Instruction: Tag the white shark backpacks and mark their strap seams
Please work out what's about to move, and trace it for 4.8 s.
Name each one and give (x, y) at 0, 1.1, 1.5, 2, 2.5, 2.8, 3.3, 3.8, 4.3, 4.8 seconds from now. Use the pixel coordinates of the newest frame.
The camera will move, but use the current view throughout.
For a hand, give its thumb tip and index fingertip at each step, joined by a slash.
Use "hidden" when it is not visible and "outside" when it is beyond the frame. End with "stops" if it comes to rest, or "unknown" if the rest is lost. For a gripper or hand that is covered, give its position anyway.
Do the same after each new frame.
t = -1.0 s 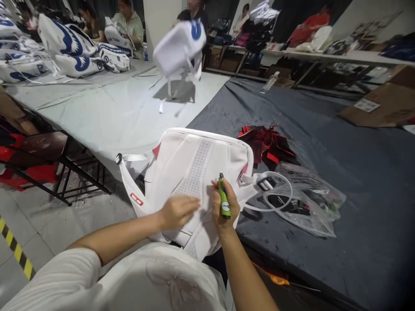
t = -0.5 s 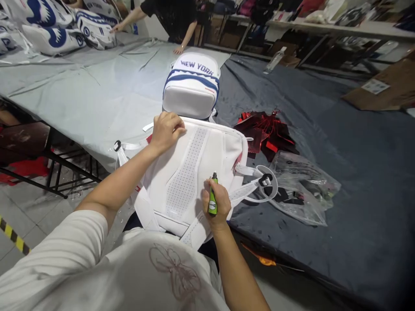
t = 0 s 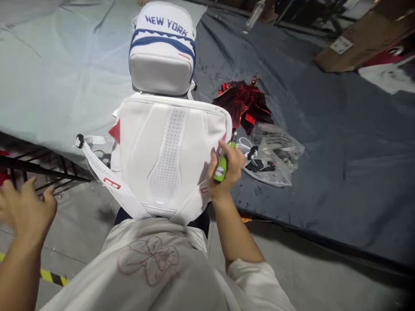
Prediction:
white shark backpack: (169, 157) (176, 158) (166, 156) (164, 150) (172, 156) (169, 148) (165, 140) (166, 140) (165, 139) (166, 142)
green pen-shaped tool: (224, 162) (223, 173) (213, 198) (212, 197) (227, 201) (235, 192) (226, 182) (230, 177) (229, 176) (223, 176)
left hand: (59, 185)/(53, 172) (89, 178)/(85, 178) (141, 168)/(143, 163) (209, 176)/(199, 166) (206, 145)/(197, 134) (211, 166)/(202, 161) (200, 173)/(196, 166) stops
right hand: (214, 157)/(221, 146) (214, 167)/(219, 157) (208, 190)/(209, 184) (209, 190)/(211, 186) (219, 192)/(227, 187) (220, 178)/(221, 174) (214, 169)/(211, 173) (213, 166)/(210, 172) (213, 164)/(210, 172) (208, 166)/(207, 171)

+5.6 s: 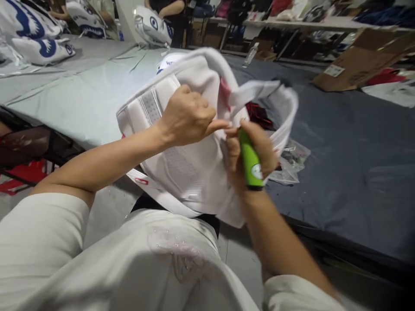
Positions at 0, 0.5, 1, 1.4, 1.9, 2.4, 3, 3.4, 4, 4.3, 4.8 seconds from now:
white shark backpack: (188, 143) (202, 179) (198, 173) (198, 171) (196, 171) (200, 172) (195, 168) (193, 168) (190, 167) (190, 167) (193, 167)
green pen-shaped tool: (250, 157) (213, 164) (209, 176) (210, 166) (207, 149) (208, 150) (207, 153) (207, 153) (206, 155) (205, 154) (201, 153)
left hand: (236, 124)/(202, 123) (192, 156)/(194, 155) (198, 150)/(206, 122) (194, 152)/(206, 123) (195, 147)/(203, 125) (199, 149)/(210, 127) (196, 148)/(204, 127) (194, 144)/(203, 127) (199, 144)/(204, 127) (202, 147)/(205, 127) (196, 141)/(203, 128)
right hand: (229, 138)/(241, 118) (201, 158)/(199, 149) (199, 167)/(195, 158) (201, 160)/(199, 150) (206, 148)/(210, 141) (209, 148)/(210, 141) (202, 155)/(199, 151) (204, 154)/(197, 153) (202, 155)/(198, 153) (201, 153)/(196, 152) (197, 152)/(194, 150)

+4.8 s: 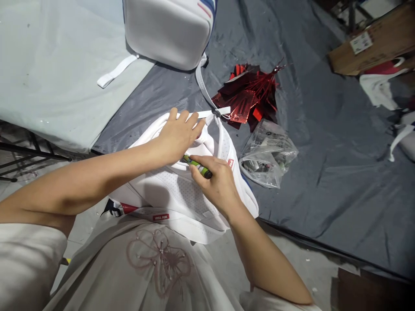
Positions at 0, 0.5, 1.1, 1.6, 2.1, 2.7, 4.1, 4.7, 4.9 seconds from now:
white shark backpack: (184, 180) (179, 178) (187, 184) (195, 186) (196, 186) (192, 183) (184, 181) (185, 179) (181, 181)
green pen-shaped tool: (198, 167) (198, 167) (200, 170) (184, 162) (188, 166) (185, 161) stops
left hand: (191, 142)/(204, 121) (184, 142)/(203, 120) (176, 152)/(202, 119) (161, 149)/(184, 108) (159, 145)/(180, 104) (162, 143)/(174, 102) stops
right hand: (193, 166)/(188, 159) (194, 167)/(190, 160) (195, 167)/(190, 159) (179, 163)/(173, 154) (184, 164)/(179, 155) (179, 159)/(175, 152) (181, 161)/(176, 154) (179, 160)/(174, 153) (177, 159)/(173, 152)

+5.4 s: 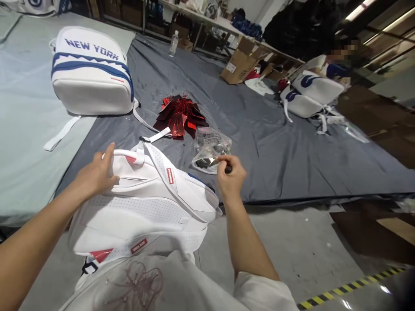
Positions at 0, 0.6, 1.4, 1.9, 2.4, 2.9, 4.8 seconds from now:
white shark backpack: (143, 203) (153, 207) (138, 222) (129, 226) (132, 223) (145, 221) (284, 155)
green pen-shaped tool: (227, 168) (197, 169) (156, 171) (163, 172) (141, 167) (188, 170) hidden
small black tag: hidden hidden (138, 171) (128, 183) hidden hidden hidden
left hand: (118, 175)/(112, 145) (118, 175)/(111, 145) (119, 181)/(111, 143) (112, 195)/(95, 171) (111, 193)/(93, 170) (109, 192)/(88, 170) unknown
right hand: (222, 163)/(214, 159) (207, 166)/(205, 165) (149, 172)/(143, 171) (135, 182)/(134, 184) (111, 182)/(112, 183) (162, 174)/(159, 174) (288, 167)/(297, 168)

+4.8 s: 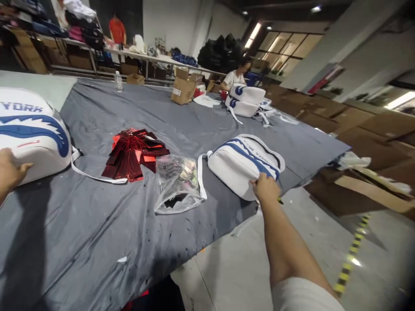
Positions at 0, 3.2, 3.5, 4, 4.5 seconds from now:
white shark backpack: (245, 166) (272, 291) stops
white shark backpack: hidden hidden (88, 278) (85, 284) (76, 297)
green pen-shaped tool: hidden outside (164, 289) outside (145, 304)
right hand: (253, 180)/(261, 177) outside (157, 251)/(161, 249) (168, 293)/(158, 282) outside/(140, 281)

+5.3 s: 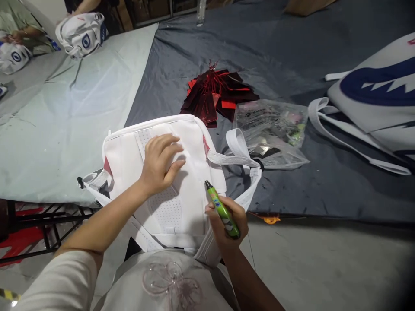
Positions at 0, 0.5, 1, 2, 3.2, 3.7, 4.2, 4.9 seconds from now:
white shark backpack: (163, 181) (161, 180) (159, 182) (153, 189) (160, 204) (158, 200) (157, 197) (158, 186)
green pen-shaped tool: (222, 210) (223, 194) (228, 221) (177, 154) hidden (207, 183) (192, 186) (226, 197)
left hand: (183, 158)/(181, 155) (191, 171)/(193, 165) (184, 168)/(185, 169) (149, 129)/(146, 129) (152, 134)/(150, 130) (196, 178)/(191, 171) (185, 168)/(174, 162) (185, 176)/(182, 162)
right hand: (209, 210)/(218, 197) (211, 197)/(222, 182) (214, 195)/(209, 188) (180, 154)/(178, 153) (159, 132)/(158, 130) (206, 185)/(200, 170) (199, 187)/(196, 168) (217, 183)/(211, 180)

